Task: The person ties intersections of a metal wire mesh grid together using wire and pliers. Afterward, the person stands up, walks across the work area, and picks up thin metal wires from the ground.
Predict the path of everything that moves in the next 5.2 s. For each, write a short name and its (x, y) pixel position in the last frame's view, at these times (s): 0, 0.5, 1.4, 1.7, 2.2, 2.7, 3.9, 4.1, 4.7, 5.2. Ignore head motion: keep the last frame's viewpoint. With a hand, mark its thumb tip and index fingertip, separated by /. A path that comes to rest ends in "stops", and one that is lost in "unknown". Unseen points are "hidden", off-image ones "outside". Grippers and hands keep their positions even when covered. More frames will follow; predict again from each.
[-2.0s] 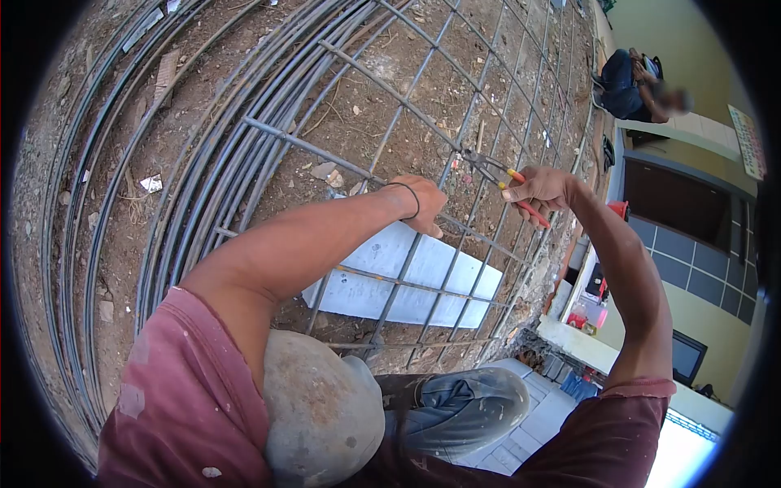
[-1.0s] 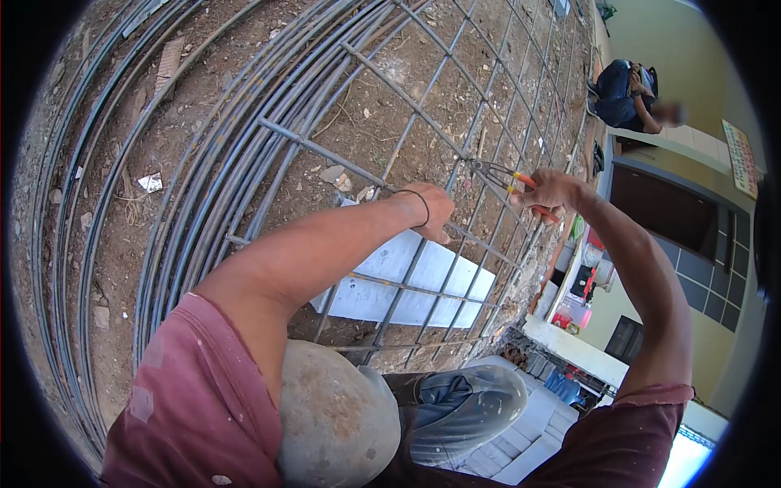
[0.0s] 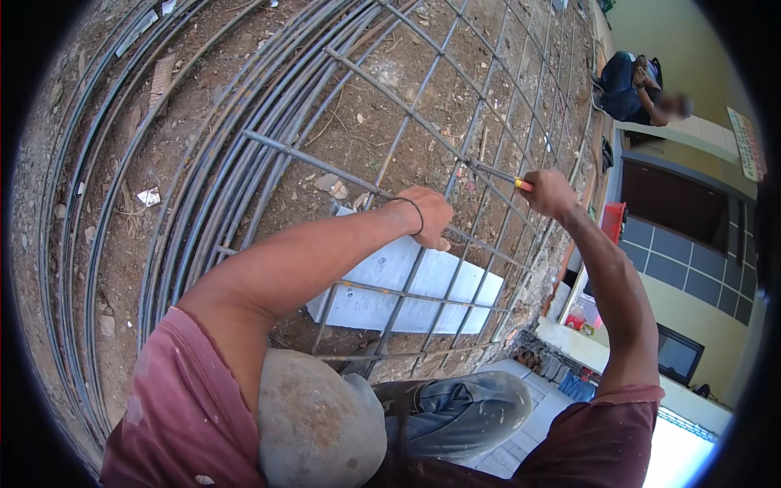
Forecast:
pliers with orange and yellow handles: (512, 181) (509, 170) (504, 158) (507, 185) (506, 163) (473, 234) (462, 336) (457, 328) (470, 327) (471, 323)
left hand: (443, 244)/(431, 219) (446, 241)/(429, 218) (444, 243)/(429, 220) (442, 242)/(428, 219) (443, 243)/(426, 223) (442, 243)/(431, 220) (391, 239)/(437, 217) (407, 259)/(450, 226) (450, 277)/(491, 244) (467, 281)/(490, 244)
right hand: (523, 192)/(528, 193) (527, 184)/(534, 159) (526, 158)/(527, 143) (516, 202)/(525, 205) (529, 164)/(521, 145) (481, 228)/(471, 238) (460, 346)/(450, 331) (455, 341)/(444, 326) (468, 337)/(456, 323) (469, 328)/(459, 319)

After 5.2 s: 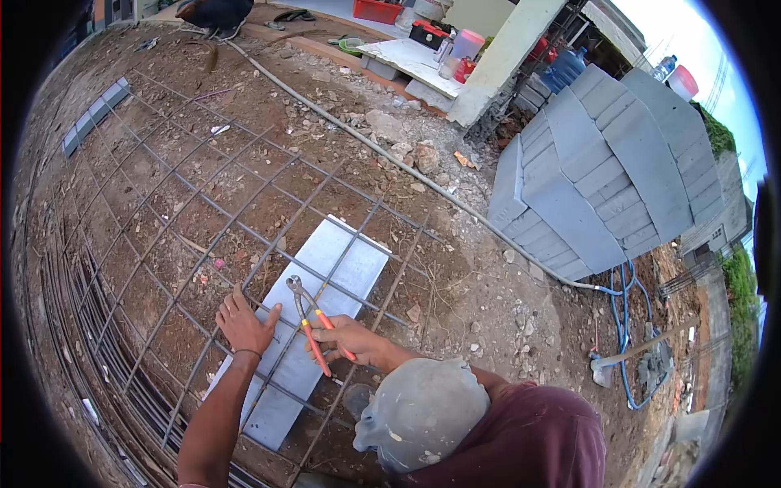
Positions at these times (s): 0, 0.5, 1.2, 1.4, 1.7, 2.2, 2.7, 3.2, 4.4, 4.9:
pliers with orange and yellow handles: (312, 320) (305, 310) (289, 252) (289, 216) (296, 223) (247, 193) (258, 206) (281, 221) (275, 329) (261, 339)
left hand: (276, 307)/(235, 283) (272, 305)/(237, 289) (274, 304)/(240, 291) (272, 304)/(239, 290) (271, 304)/(238, 292) (269, 304)/(234, 289) (269, 304)/(232, 289) (266, 305)/(232, 292) (179, 438)/(151, 421) (162, 462)/(139, 453)
right hand: (311, 330)/(305, 332) (301, 323)/(295, 324) (303, 265)/(311, 264) (296, 215)/(305, 211) (305, 215)/(312, 211) (267, 176)/(265, 176) (264, 185)/(263, 183) (295, 236)/(292, 227) (273, 329)/(263, 314) (248, 339)/(242, 327)

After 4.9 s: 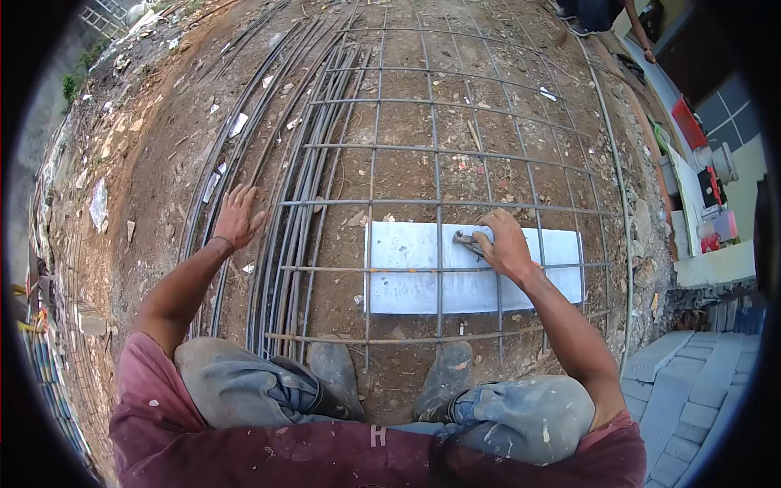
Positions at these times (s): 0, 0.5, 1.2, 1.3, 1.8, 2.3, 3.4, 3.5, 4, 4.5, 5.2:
pliers with orange and yellow handles: (477, 245) (481, 248) (494, 255) stops
left hand: (263, 209)/(253, 183) (382, 202)/(383, 158) (394, 221)/(355, 193) (284, 252)/(264, 236) unknown
right hand: (478, 234)/(485, 223) (480, 228)/(506, 199) (524, 277)/(545, 248) (558, 370)/(572, 360) unknown

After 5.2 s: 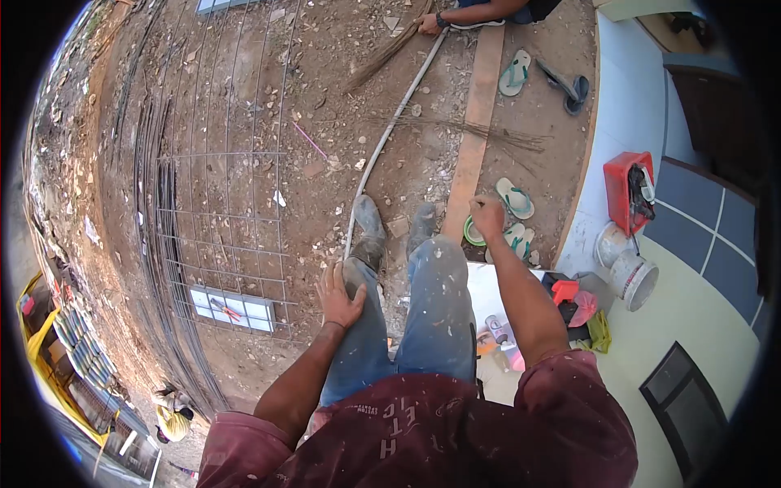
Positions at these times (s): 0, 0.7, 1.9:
bunch of thin metal wires: (473, 128) (444, 123) (448, 126)
left hand: (364, 285)/(339, 259) (374, 257)/(346, 243) unknown
right hand: (474, 200)/(474, 197) (440, 123)/(443, 118) (441, 137)/(442, 133)

